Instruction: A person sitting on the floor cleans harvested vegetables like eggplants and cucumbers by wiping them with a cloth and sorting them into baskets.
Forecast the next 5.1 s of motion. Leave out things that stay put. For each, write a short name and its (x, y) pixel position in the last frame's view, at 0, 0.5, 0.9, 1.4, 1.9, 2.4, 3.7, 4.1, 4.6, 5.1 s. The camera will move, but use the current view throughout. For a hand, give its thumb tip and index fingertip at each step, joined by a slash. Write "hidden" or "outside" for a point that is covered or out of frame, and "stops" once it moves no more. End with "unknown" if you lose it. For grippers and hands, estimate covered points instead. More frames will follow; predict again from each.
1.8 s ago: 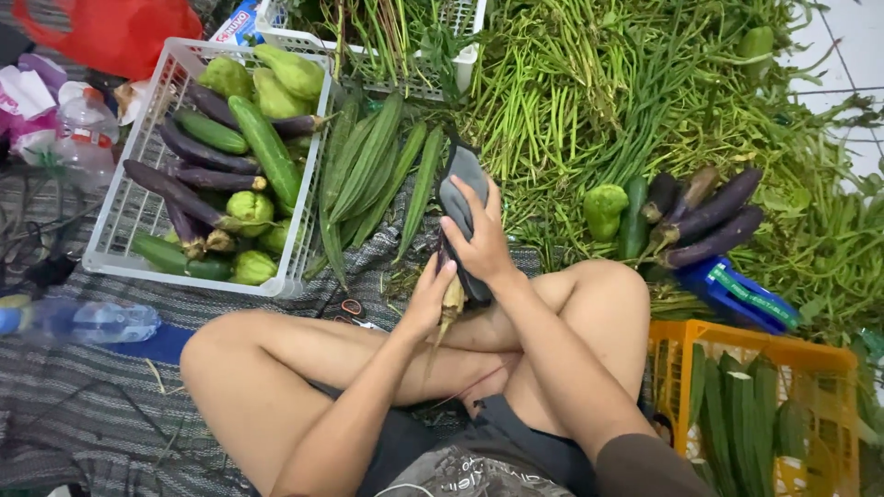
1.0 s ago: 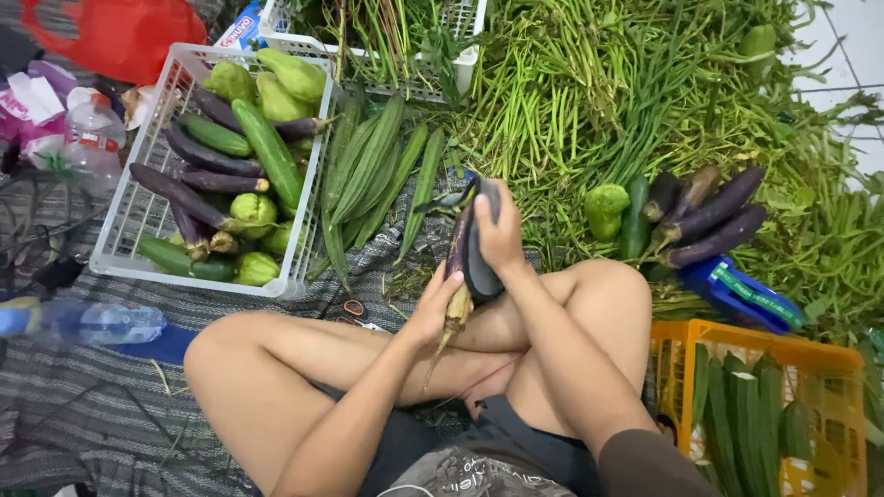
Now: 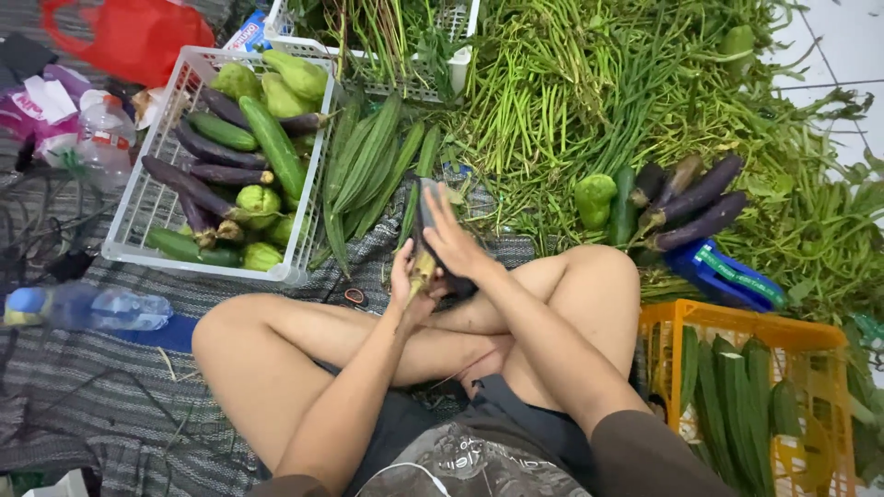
long purple eggplant: (421, 237) (407, 220) (416, 228) (465, 259) (459, 246) (458, 249) (420, 244) (444, 257) (421, 257) (446, 253)
gray and yellow cloth: (439, 232) (425, 248) (429, 247) (477, 234) (476, 221) (463, 217) (424, 224) (462, 239) (447, 243) (461, 230)
left hand: (409, 241)/(433, 252) (400, 234)/(415, 236) (409, 239)/(422, 248) (473, 281)/(468, 262) (452, 254)/(461, 276) (457, 259)/(460, 272) (442, 262)/(423, 233) (471, 287)/(447, 241) (389, 245)/(425, 238) (448, 261)/(443, 246)
right hand: (425, 229)/(422, 183) (428, 248)/(411, 215) (426, 248)/(400, 222) (471, 201)/(471, 216) (470, 190)/(470, 183) (471, 196)/(472, 187) (429, 251)/(410, 220) (447, 220)/(432, 192) (423, 232)/(410, 212) (453, 202)/(463, 224)

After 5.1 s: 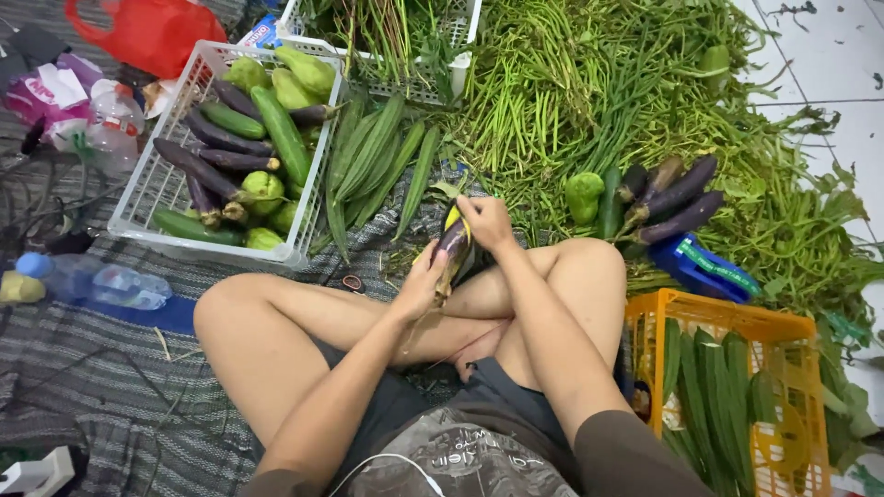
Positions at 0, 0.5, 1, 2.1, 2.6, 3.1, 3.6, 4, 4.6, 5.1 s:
long purple eggplant: (450, 246) (455, 242) (420, 248) (445, 236) (435, 221) (453, 230) (437, 251) (410, 222) (447, 259) (436, 263)
gray and yellow cloth: (463, 228) (476, 238) (444, 244) (460, 230) (447, 262) (471, 216) (454, 207) (421, 246) (459, 234) (444, 215)
left hand: (453, 252)/(446, 240) (452, 251)/(455, 254) (402, 229)/(430, 243) (443, 255)/(445, 241) (440, 246)/(433, 231) (453, 241)/(448, 235) (425, 240)/(449, 240) (384, 220)/(409, 223) (472, 288)/(464, 252) (445, 267)/(445, 259)
right hand: (456, 200)/(464, 223) (478, 174)/(470, 197) (424, 231)/(415, 199) (480, 179)/(459, 174) (434, 214)/(428, 224) (492, 196)/(474, 189) (441, 213)/(447, 170) (426, 247)/(392, 238) (460, 190)/(458, 209) (442, 184)/(466, 184)

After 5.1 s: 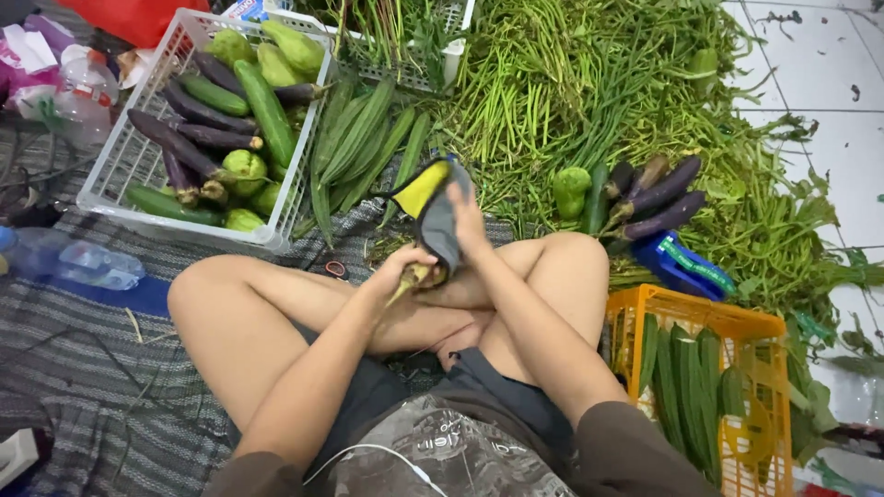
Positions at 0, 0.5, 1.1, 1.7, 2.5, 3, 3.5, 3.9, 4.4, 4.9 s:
long purple eggplant: (425, 255) (440, 234) (448, 246) (435, 247) (405, 249) (435, 233) (417, 254) (430, 243) (415, 254) (414, 244)
gray and yellow cloth: (437, 207) (432, 206) (461, 200) (449, 212) (421, 208) (452, 222) (442, 214) (453, 238) (451, 219) (441, 242)
left hand: (434, 260)/(435, 252) (459, 280)/(450, 248) (455, 268)/(452, 251) (446, 277)/(444, 261) (379, 222)/(402, 216) (410, 223)/(425, 221) (385, 218)/(415, 217) (404, 221)/(434, 222) (407, 221)/(426, 224) (420, 236)/(413, 243)
right hand: (436, 175)/(460, 176) (458, 178)/(443, 185) (459, 184)/(472, 184) (443, 192)/(450, 187) (396, 247)/(388, 221) (459, 179)/(454, 189) (399, 235)/(400, 233) (456, 189)/(461, 218) (410, 239)/(408, 235) (415, 245)/(411, 223)

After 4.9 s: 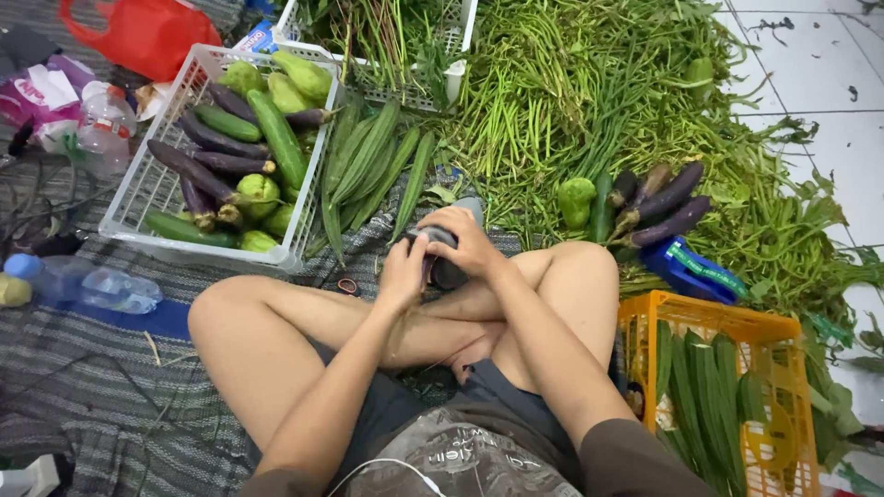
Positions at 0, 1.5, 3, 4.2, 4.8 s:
long purple eggplant: (421, 248) (467, 232) (434, 255) (442, 244) (426, 252)
gray and yellow cloth: (447, 244) (472, 220) (458, 217) (468, 240) (443, 232)
left hand: (427, 240)/(421, 247) (468, 258)/(459, 218) (423, 244)/(433, 248) (442, 258)/(443, 242) (449, 258)/(421, 223)
right hand: (422, 248)/(418, 227) (503, 186)/(489, 186) (426, 227)/(414, 228) (473, 189)/(465, 193) (430, 218)/(449, 172)

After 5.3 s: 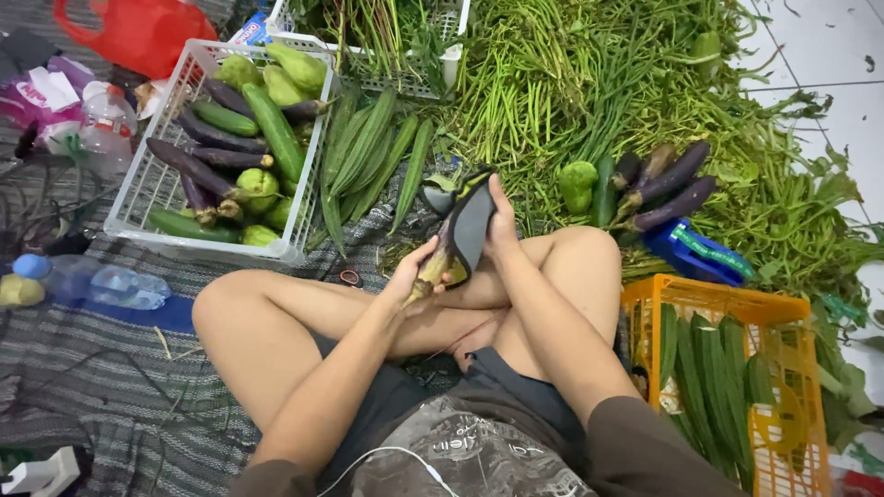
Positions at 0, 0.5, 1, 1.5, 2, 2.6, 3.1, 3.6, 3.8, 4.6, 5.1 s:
long purple eggplant: (445, 246) (436, 257) (403, 225) (410, 245) (416, 243) (433, 277) (463, 243) (412, 238) (419, 245) (420, 223) (438, 246)
gray and yellow cloth: (468, 224) (449, 235) (419, 225) (422, 241) (425, 234) (452, 242) (477, 231) (418, 241) (430, 245) (434, 237) (458, 223)
left hand: (437, 237)/(451, 247) (444, 269)/(443, 266) (408, 225)/(423, 231) (397, 220)/(415, 223) (410, 229)/(430, 239) (422, 243)/(439, 292) (454, 254)/(459, 239) (392, 225)/(406, 233) (409, 229)/(419, 235) (423, 243)/(430, 227) (416, 233)/(442, 259)
right hand: (495, 169)/(476, 189) (449, 198)/(453, 188) (415, 239)/(401, 202) (425, 243)/(411, 209) (422, 230)/(411, 196) (437, 212)/(433, 200) (487, 170)/(489, 183) (397, 262)/(379, 230) (424, 219)/(414, 204) (432, 212)/(445, 174) (460, 181)/(459, 188)

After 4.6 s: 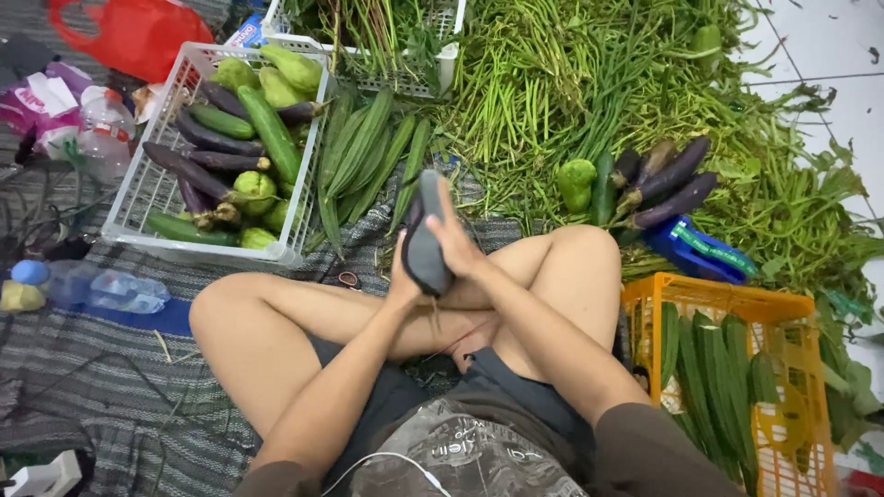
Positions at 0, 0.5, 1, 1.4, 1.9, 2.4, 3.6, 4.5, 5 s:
long purple eggplant: (414, 224) (435, 246) (431, 235) (433, 234) (432, 235) (430, 239) (422, 244) (422, 252) (432, 250)
gray and yellow cloth: (428, 237) (455, 222) (458, 214) (467, 212) (461, 208) (446, 219) (431, 244) (434, 256) (462, 235)
left hand: (418, 244)/(425, 228) (412, 234)/(439, 259) (404, 220)/(433, 260) (408, 224)/(434, 257) (408, 224)/(434, 253) (407, 232)/(429, 252) (401, 234)/(423, 240) (413, 236)/(426, 230) (407, 242)/(435, 244)
right hand: (425, 213)/(438, 173) (454, 180)/(454, 187) (483, 180)/(463, 188) (491, 179)/(471, 185) (469, 182)/(477, 174) (439, 197)/(442, 190) (420, 221)/(402, 199) (423, 233)/(405, 217) (445, 183)/(455, 211)

